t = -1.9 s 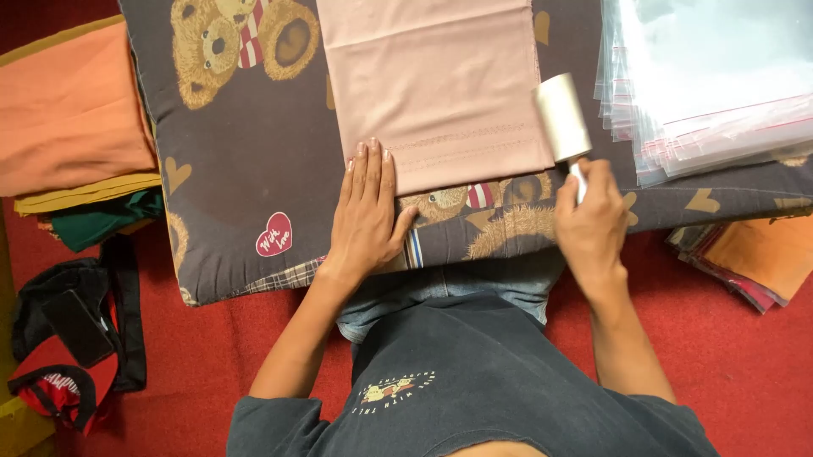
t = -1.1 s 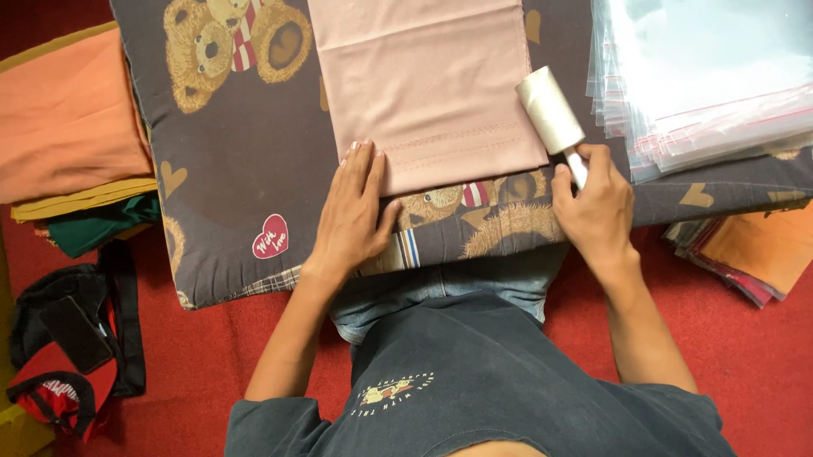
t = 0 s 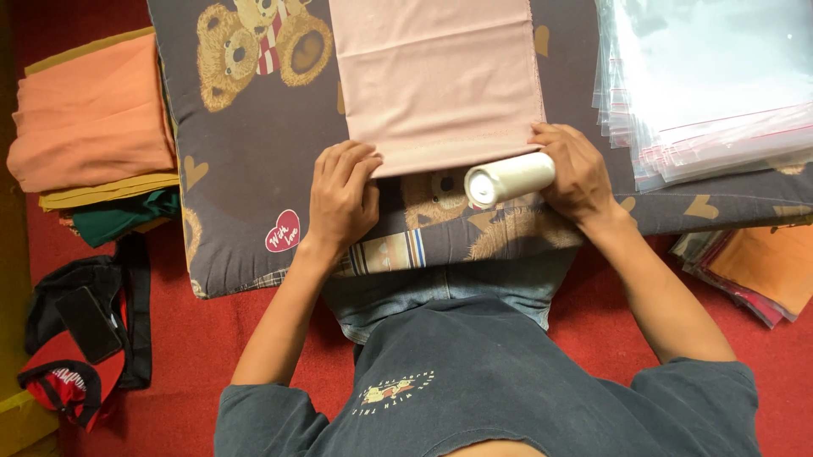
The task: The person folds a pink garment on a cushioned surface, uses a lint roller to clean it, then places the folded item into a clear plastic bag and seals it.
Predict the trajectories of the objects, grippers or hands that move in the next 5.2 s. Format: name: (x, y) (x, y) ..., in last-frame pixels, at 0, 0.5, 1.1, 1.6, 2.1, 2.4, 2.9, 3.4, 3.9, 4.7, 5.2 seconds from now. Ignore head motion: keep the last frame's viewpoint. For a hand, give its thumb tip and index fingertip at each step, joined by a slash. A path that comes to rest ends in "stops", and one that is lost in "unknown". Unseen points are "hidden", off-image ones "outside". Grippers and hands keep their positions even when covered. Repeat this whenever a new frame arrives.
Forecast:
pink garment: (440, 79) (439, 104) (439, 123) (441, 96) (442, 77) (443, 77) (434, 61) (435, 66) (441, 75) (436, 116) (442, 115)
white lint roller: (513, 179) (528, 223) (551, 162) (568, 21) outside outside (554, 56) (572, 61) (605, 53) (525, 94) (450, 36)
left hand: (364, 177)/(379, 162) (364, 227)/(372, 223) (366, 233)/(369, 232) (348, 86)/(345, 90) (344, 7)/(332, 18) (344, 5)/(329, 8) (360, 134)/(339, 122) (355, 147)/(335, 123) (351, 149)/(333, 128) (392, 148)/(388, 107) (407, 109)/(387, 54)
right hand: (525, 162)/(540, 156) (546, 222)/(545, 210) (555, 217)/(558, 197) (539, 63)/(561, 71) outside outside (538, 113)/(564, 107) (525, 122)/(545, 118) (543, 127)/(565, 121) (522, 151)/(543, 134) (467, 77)/(472, 28)

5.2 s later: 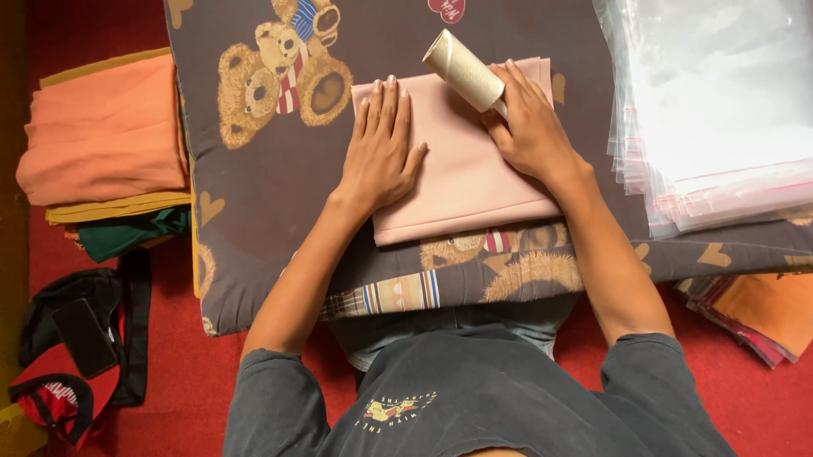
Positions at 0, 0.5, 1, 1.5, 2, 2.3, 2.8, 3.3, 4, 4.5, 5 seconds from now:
white lint roller: (469, 75) (479, 63) (449, 110) (450, 102) (460, 110) (469, 119) (462, 113) (506, 85) (488, 116) (495, 150) (572, 147)
right hand: (485, 114)/(491, 68) (503, 119)/(514, 113) (478, 149)/(486, 139) (481, 140)/(489, 129) (479, 162)/(485, 149) (486, 172)/(493, 158) (481, 161)/(488, 147) (517, 139)/(521, 118) (512, 175)/(511, 156) (518, 214)/(517, 191) (575, 207)/(582, 198)

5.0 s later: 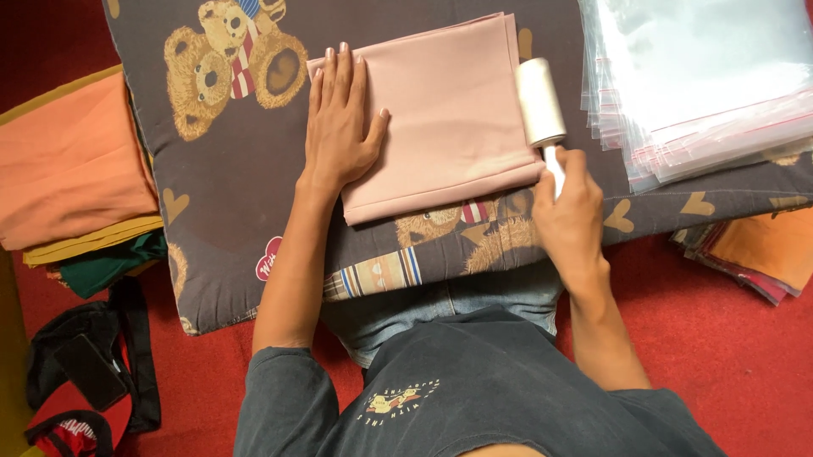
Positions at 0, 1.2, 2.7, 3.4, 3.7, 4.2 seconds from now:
white lint roller: (541, 109) (425, 218) (367, 133) (351, 120) (378, 57) (405, 90)
left hand: (384, 111)/(360, 55) (383, 113)/(374, 70) (397, 235)/(384, 213) (392, 207)/(378, 205) (380, 177)/(367, 185) (367, 118)/(340, 61)
right hand: (550, 172)/(556, 162) (472, 258)/(464, 239) (420, 131)/(419, 127) (413, 142)/(409, 135) (424, 102)/(424, 90) (438, 144)/(438, 121)

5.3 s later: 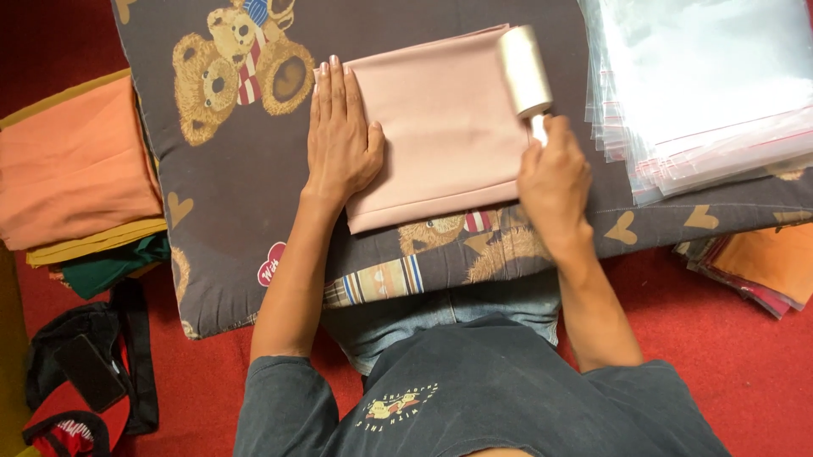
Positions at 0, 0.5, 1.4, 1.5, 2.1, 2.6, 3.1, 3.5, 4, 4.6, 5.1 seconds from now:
pink garment: (432, 128) (432, 128) (432, 128) (432, 128) (432, 128) (432, 128) (432, 128) (432, 133) (426, 123) (500, 247) (433, 152)
white lint roller: (526, 79) (466, 162) (519, 165) (510, 165) (373, 223) (374, 132) (348, 162) (316, 263) (542, 155) (777, 239) (554, 14)
left hand: (374, 123)/(348, 67) (374, 123)/(348, 67) (376, 121)/(349, 65) (377, 120)/(349, 64) (335, 79)/(345, 59) (400, 249)/(389, 222) (308, 193)/(307, 174) (317, 192)/(355, 153) (340, 144)/(354, 125) (339, 251)/(315, 240) (346, 119)/(321, 100)
right hand: (539, 142)/(543, 128) (488, 219)/(491, 200) (535, 227)/(541, 217) (526, 227)/(532, 212) (432, 256)/(421, 236) (423, 142)/(431, 130) (393, 190)/(403, 177) (374, 220)/(366, 225) (447, 181)/(439, 165) (709, 216)/(755, 237) (543, 79)/(557, 89)

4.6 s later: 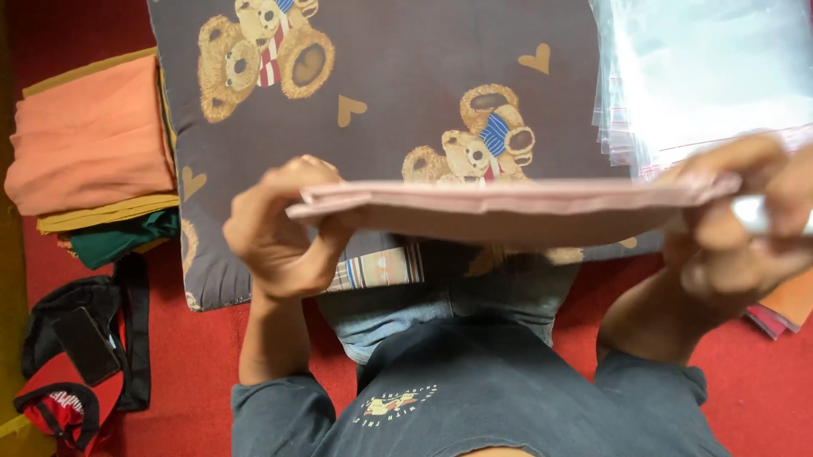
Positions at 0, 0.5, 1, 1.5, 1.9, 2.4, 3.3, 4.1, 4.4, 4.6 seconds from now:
pink garment: (508, 209) (444, 138) stops
white lint roller: (775, 216) (570, 12) (435, 95) (504, 56) (418, 104) (551, 66) (513, 138) (489, 199) (517, 198) (550, 172)
left hand: (353, 205)/(331, 192) (363, 100)/(339, 82) (371, 103)/(376, 47) (387, 105)/(375, 55) (387, 104)/(375, 53) (386, 104)/(376, 52) (388, 106)/(380, 52) (390, 107)/(386, 52) stops
right hand: (711, 194)/(755, 216) (556, 75)/(569, 85) (463, 151)/(467, 133) (512, 119)/(517, 105) (450, 167)/(449, 146) (556, 131)/(561, 119) (523, 208)/(528, 197) (514, 256)/(519, 245) (534, 256)/(538, 246) (566, 233)/(572, 219)

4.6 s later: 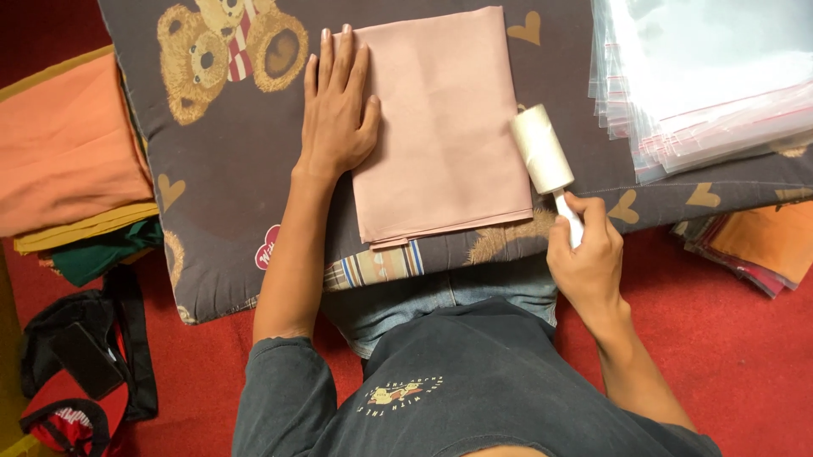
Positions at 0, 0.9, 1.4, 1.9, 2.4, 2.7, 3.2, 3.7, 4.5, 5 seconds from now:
pink garment: (437, 126) (437, 126) (437, 126) (437, 126) (437, 126) (437, 126) (437, 126) (437, 126) (437, 149) (439, 145)
white lint roller: (545, 156) (412, 132) (403, 195) (388, 232) (371, 103) (362, 12) (413, 98) (539, 48) (533, 118) (448, 190)
left hand: (372, 100)/(366, 43) (324, 72)/(374, 78) (319, 71)/(375, 78) (324, 71)/(377, 87) (383, 212)/(383, 211) (394, 211)/(380, 213) (379, 138)/(356, 87) (362, 133)/(344, 88) (380, 211)/(369, 178) (409, 188)/(395, 136)
right hand: (565, 219)/(570, 205) (466, 157)/(465, 146) (459, 195)/(458, 192) (444, 221)/(439, 219) (428, 99)/(423, 94) (411, 35)/(422, 28) (446, 160)/(443, 137) (549, 114)/(556, 95) (535, 188)/(553, 168) (483, 238)/(481, 223)

